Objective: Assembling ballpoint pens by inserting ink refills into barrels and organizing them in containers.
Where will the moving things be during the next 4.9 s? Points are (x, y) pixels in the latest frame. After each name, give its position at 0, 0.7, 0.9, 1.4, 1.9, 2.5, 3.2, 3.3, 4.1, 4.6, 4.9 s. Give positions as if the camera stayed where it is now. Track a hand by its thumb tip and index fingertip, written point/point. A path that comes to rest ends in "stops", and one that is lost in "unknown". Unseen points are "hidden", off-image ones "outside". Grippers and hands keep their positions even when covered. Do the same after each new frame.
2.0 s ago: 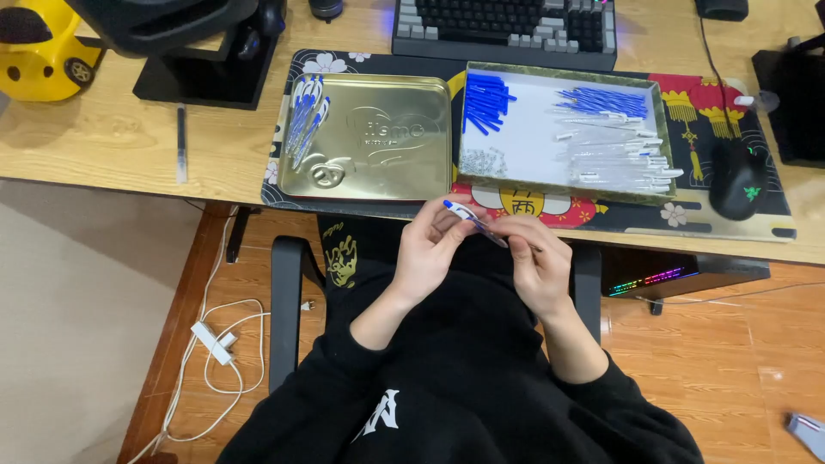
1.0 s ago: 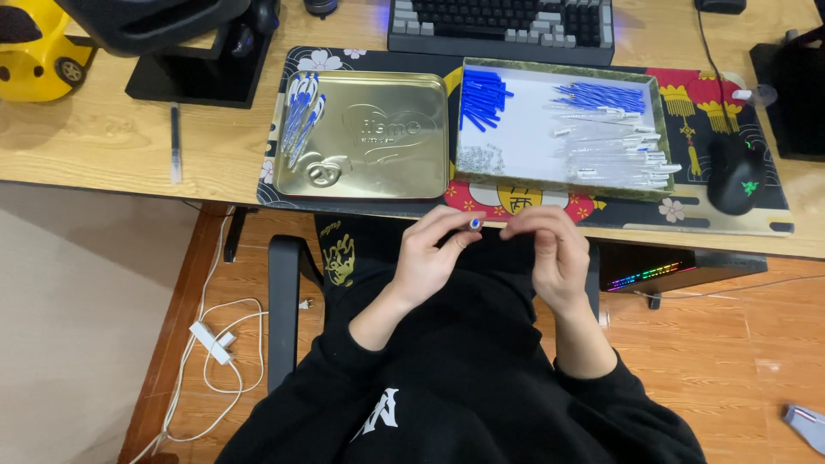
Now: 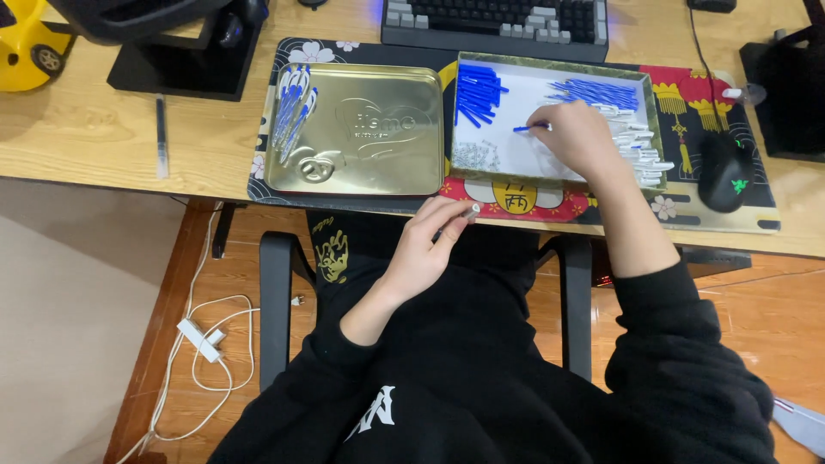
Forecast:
clear pen barrel with white clip: (472, 213) (465, 247) (475, 256) (501, 220) (526, 171) (631, 149) hidden hidden hidden hidden hidden
blue pen plunger: (530, 128) (478, 71) (502, 93) stops
blue ink refill: hidden hidden hidden hidden (498, 214) (511, 209) (519, 218) (518, 220) (507, 217) (480, 138) hidden
left hand: (464, 218)/(476, 205) (474, 230)/(492, 207) (473, 228)/(482, 217) (467, 213)/(472, 205) (487, 228)/(494, 216) (492, 233)/(498, 223) (495, 236)/(501, 228) (492, 235)/(498, 228) (487, 234)/(493, 223) (452, 206)/(460, 186) (355, 160)/(369, 149)
right hand: (538, 130)/(531, 128) (472, 75)/(476, 72) (502, 78)/(501, 84) (490, 228)/(489, 208) (508, 197)/(510, 188) (646, 155)/(644, 151) (566, 212)/(559, 191) (534, 217)/(528, 207) (464, 133)/(468, 133) (481, 164)/(477, 160) (614, 76)/(612, 79)

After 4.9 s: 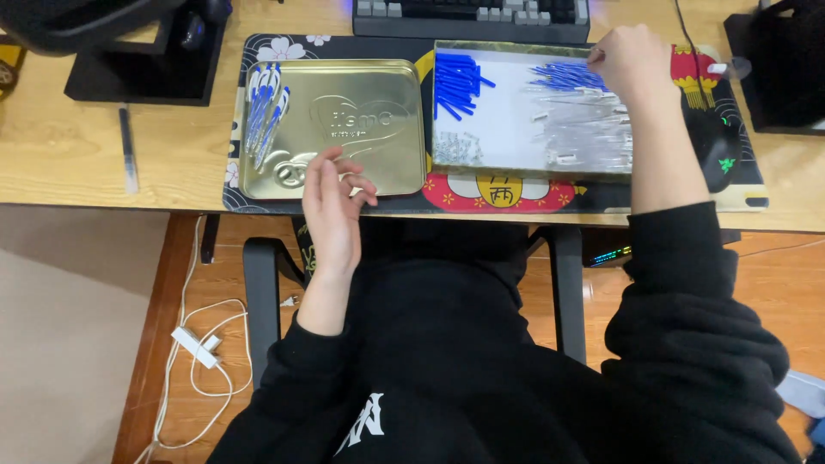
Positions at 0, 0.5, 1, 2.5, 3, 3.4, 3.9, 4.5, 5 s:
clear pen barrel with white clip: hidden hidden hidden (490, 268) (471, 246) (466, 235) (462, 235) (471, 235) (455, 227)
blue pen plunger: hidden hidden hidden (505, 262) (464, 204) (474, 202) (471, 195) (444, 208) (436, 220)
left hand: (330, 164)/(344, 151) (292, 126)/(286, 119) (273, 133)/(264, 112) (487, 279)/(501, 274) (476, 242)/(484, 232) (475, 239)/(486, 225) (471, 236)/(485, 227) (461, 228)/(463, 207) (458, 227)/(458, 211)
right hand: (596, 57)/(594, 60) (682, 75)/(644, 109) (741, 122)/(707, 106) (473, 239)/(461, 229) (514, 211)/(509, 197) (489, 224)/(483, 211) (488, 235)/(484, 223) (491, 233)/(487, 230) (477, 234)/(470, 233)

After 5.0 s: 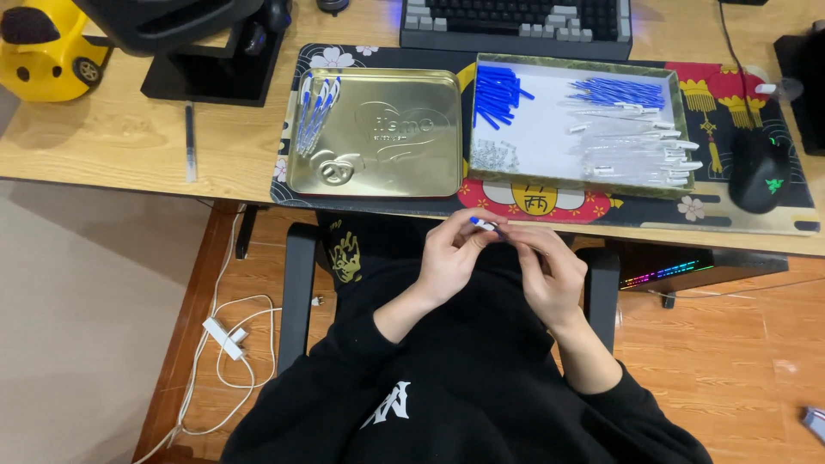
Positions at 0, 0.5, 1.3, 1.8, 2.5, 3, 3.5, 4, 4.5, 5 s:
clear pen barrel with white clip: (492, 228) (505, 240) (497, 242) (477, 251) (451, 264) (479, 274) (499, 201) (529, 112) (537, 126) (518, 100)
blue pen plunger: (474, 220) (499, 230) (516, 237) (523, 235) (511, 92) (505, 73) hidden hidden hidden hidden
blue ink refill: hidden hidden hidden hidden hidden hidden hidden (495, 193) (487, 185) (456, 165)
left hand: (495, 230)/(496, 214) (512, 238)/(515, 226) (508, 239)/(509, 236) (504, 240)/(520, 248) (497, 233)/(506, 231) (498, 251)/(506, 242) (445, 197)/(453, 194) (488, 221)/(494, 208) (481, 217)/(487, 204) (457, 200)/(465, 184)
right hand: (515, 235)/(508, 233) (547, 225)/(520, 219) (518, 237)/(517, 229) (539, 237)/(525, 230) (516, 88)/(517, 93) (497, 73)/(503, 69) (472, 204)/(469, 188) (506, 147)/(504, 138) (510, 170)/(496, 153) (518, 139)/(518, 138)

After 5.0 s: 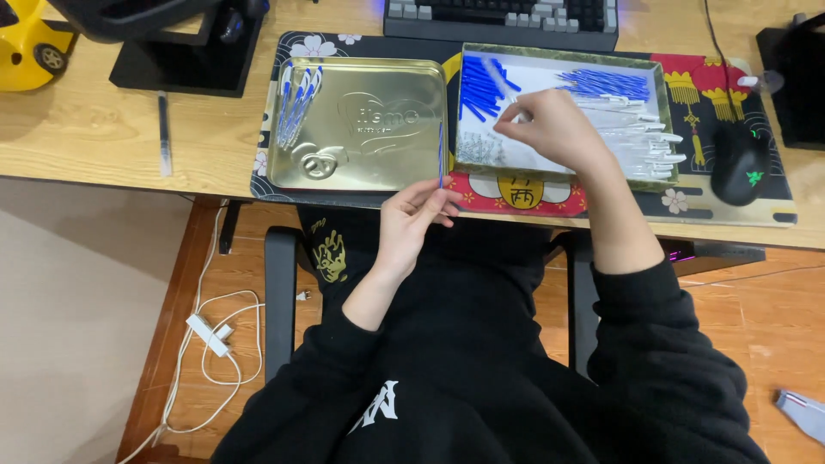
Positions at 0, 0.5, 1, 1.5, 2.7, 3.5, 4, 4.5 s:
clear pen barrel with white clip: (503, 89) (475, 112) (459, 137) (580, 46) (631, 111) hidden hidden hidden
blue ink refill: (441, 156) (444, 154) (441, 163) (581, 68) hidden hidden hidden hidden
clear pen barrel with white clip: hidden hidden hidden hidden hidden (303, 101) (407, 130) (489, 223)
blue pen plunger: hidden hidden hidden hidden hidden hidden (440, 106) (505, 217)
left hand: (442, 191)/(449, 175) (444, 192)/(451, 177) (449, 195)/(455, 182) (447, 194)/(460, 186) (436, 186)/(451, 178) (326, 122)/(313, 110) (381, 160)/(402, 124) (481, 226)/(495, 223)
right hand: (503, 129)/(503, 128) (480, 141)/(479, 140) (446, 172)/(441, 165) (595, 72)/(611, 80) (645, 126)/(640, 115) (653, 87)/(643, 95) (573, 161)/(555, 149) (488, 229)/(489, 196)

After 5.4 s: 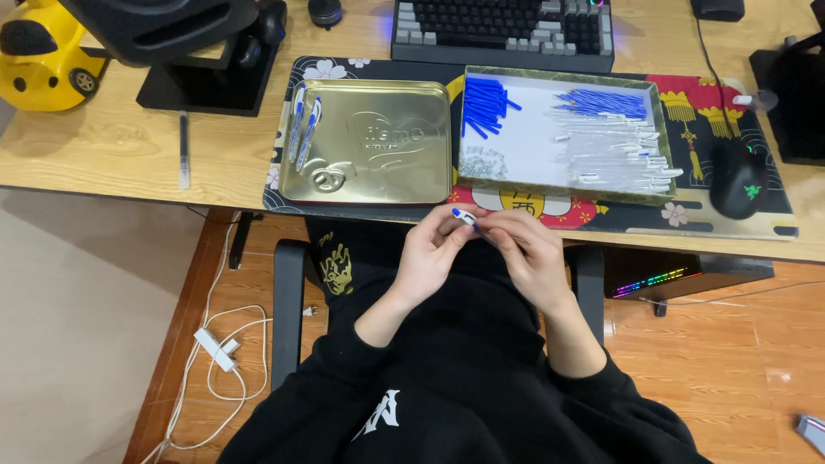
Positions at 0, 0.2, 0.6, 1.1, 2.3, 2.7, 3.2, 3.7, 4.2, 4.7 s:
clear pen barrel with white clip: (472, 223) (471, 223) (466, 221) (482, 234) (483, 230) (473, 226) (478, 236) (481, 237) (481, 232) (488, 232)
blue pen plunger: (456, 211) (457, 215) (454, 214) (483, 230) (463, 220) (459, 219) (459, 218) (495, 233) (559, 168) (510, 96)
left hand: (468, 224)/(475, 203) (471, 227)/(476, 207) (467, 221)/(469, 208) (482, 239)/(488, 223) (476, 234)/(481, 212) (469, 230)/(473, 211) (469, 226)/(474, 212) (484, 237)/(492, 228) (478, 235)/(492, 221) (484, 240)/(494, 223)
right hand: (492, 226)/(478, 224) (491, 227)/(477, 227) (486, 227)/(472, 226) (483, 237)/(480, 221) (495, 231)/(495, 229) (485, 228)/(483, 226) (510, 226)/(494, 221) (489, 232)/(488, 226) (569, 178)/(576, 174) (510, 99)/(508, 98)

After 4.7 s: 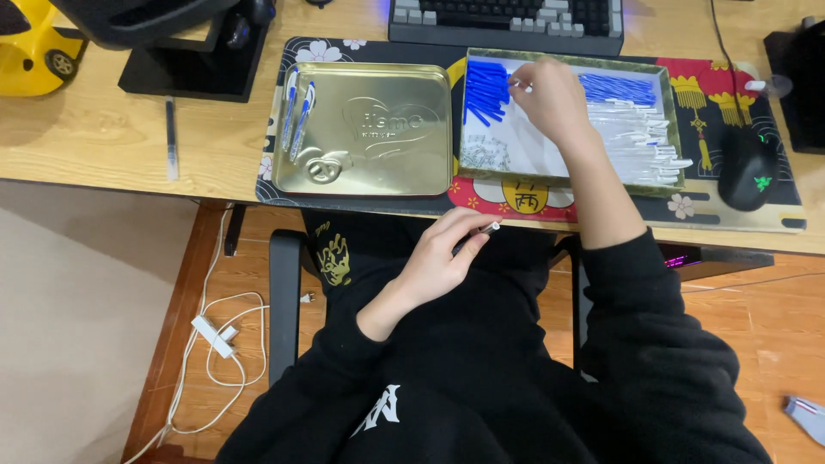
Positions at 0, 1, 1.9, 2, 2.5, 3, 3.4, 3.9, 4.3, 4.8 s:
clear pen barrel with white clip: (489, 228) (493, 234) (473, 203) (478, 173) (629, 97) (553, 152) (584, 109) (508, 126) (491, 186) hidden
blue pen plunger: (513, 82) (498, 70) (517, 86) stops
blue ink refill: hidden hidden hidden hidden (482, 179) (477, 180) (477, 173) (455, 161) (456, 172) hidden
left hand: (485, 237)/(496, 219) (490, 242)/(500, 225) (436, 195)/(449, 188) (449, 201)/(462, 198) (457, 210)/(467, 208) (455, 208)/(465, 207) (454, 207)/(464, 206) (441, 199)/(450, 199) (448, 205)/(458, 206) (338, 145)/(344, 132)
right hand: (513, 85)/(511, 83) (489, 76)/(496, 67) (452, 209)/(451, 192) (464, 189)/(462, 179) (582, 116)/(576, 109) (484, 168)/(479, 165) (500, 133)/(497, 137) (518, 139)/(521, 144) (455, 193)/(453, 179) (615, 91)/(613, 107)

